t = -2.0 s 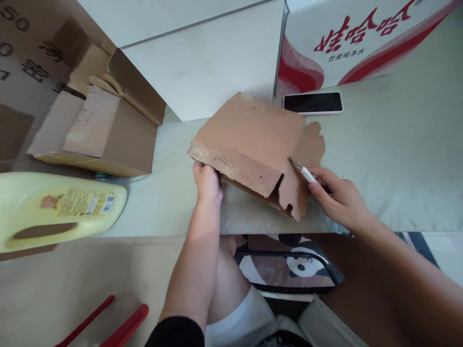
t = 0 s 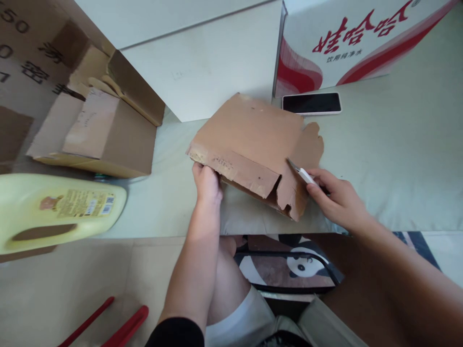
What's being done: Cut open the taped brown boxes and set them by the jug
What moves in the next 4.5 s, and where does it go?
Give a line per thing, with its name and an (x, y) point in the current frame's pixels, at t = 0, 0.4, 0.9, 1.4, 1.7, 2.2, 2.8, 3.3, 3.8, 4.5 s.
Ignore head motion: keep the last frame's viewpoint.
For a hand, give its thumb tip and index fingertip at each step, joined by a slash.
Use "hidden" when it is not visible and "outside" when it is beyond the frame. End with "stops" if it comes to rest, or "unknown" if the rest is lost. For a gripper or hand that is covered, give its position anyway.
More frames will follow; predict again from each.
white utility knife: (305, 175) (302, 178) (302, 178) (300, 178) (299, 179) (299, 180) stops

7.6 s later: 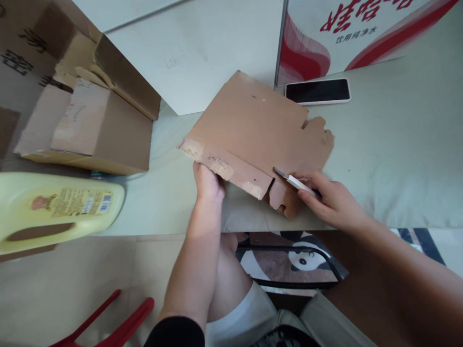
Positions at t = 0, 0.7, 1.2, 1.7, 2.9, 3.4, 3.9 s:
flattened brown cardboard box: (255, 138) (257, 137) (258, 136) (263, 126) (271, 158) (279, 169) (288, 154)
white utility knife: (296, 182) (294, 182) (294, 182) (296, 181) (353, 152) (346, 157) (376, 148)
left hand: (216, 146)/(217, 147) (216, 144)/(218, 143) (213, 142)/(219, 144) (226, 146)/(219, 136) (232, 147)/(227, 136) (237, 147)/(228, 138) (231, 146)/(231, 142)
right hand: (298, 190)/(291, 179) (296, 188)/(291, 179) (296, 189)/(290, 179) (297, 189)/(291, 177) (329, 162)/(332, 162) (322, 167)/(328, 171) (342, 157)/(350, 158)

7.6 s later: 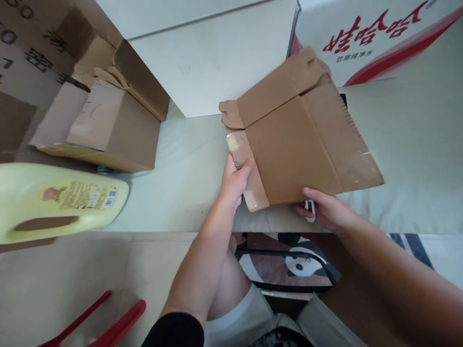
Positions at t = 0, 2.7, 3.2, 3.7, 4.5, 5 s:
white utility knife: (310, 209) (98, 162) hidden hidden (363, 182) (356, 186)
taped brown cardboard box: (103, 125) (85, 162) (172, 175) (276, 190) (266, 169) (259, 163)
right hand: (297, 187)/(301, 186) (104, 170)/(95, 174) unknown

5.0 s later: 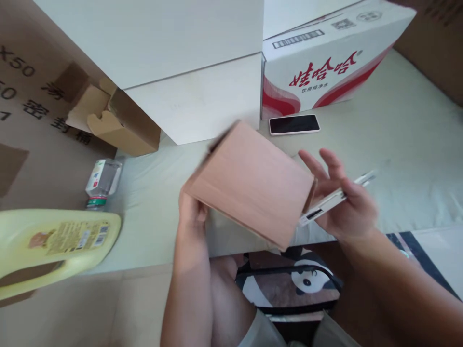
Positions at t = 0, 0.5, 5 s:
white utility knife: (334, 199) (315, 222) (319, 171)
taped brown cardboard box: (250, 185) (259, 273) (271, 198)
left hand: (200, 171)/(204, 173) (234, 170)/(239, 184) (215, 171)/(224, 172)
right hand: (331, 178)/(306, 161) (289, 222)/(269, 207) (314, 172)/(306, 174)

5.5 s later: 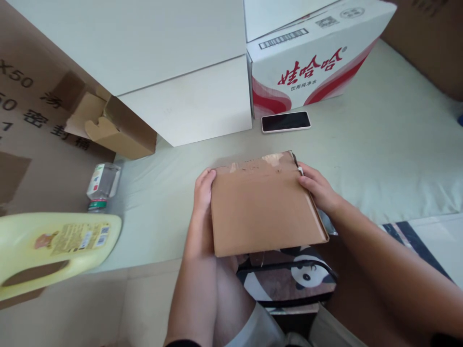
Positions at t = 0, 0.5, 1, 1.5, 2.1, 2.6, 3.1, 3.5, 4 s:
white utility knife: (299, 169) (304, 171) (307, 167) (313, 160) stops
taped brown cardboard box: (265, 204) (266, 208) (271, 204) (269, 191) stops
left hand: (221, 169)/(211, 182) (225, 169)/(216, 181) (216, 169)/(218, 173) (213, 170)/(214, 168) (221, 178)/(223, 169) (221, 179)/(225, 170) (221, 176)/(224, 172) stops
right hand: (295, 176)/(287, 175) (299, 177)/(285, 182) (298, 171)/(286, 172) (303, 162)/(298, 172) (304, 162)/(297, 171) (303, 162)/(296, 172) (302, 162)/(298, 173) stops

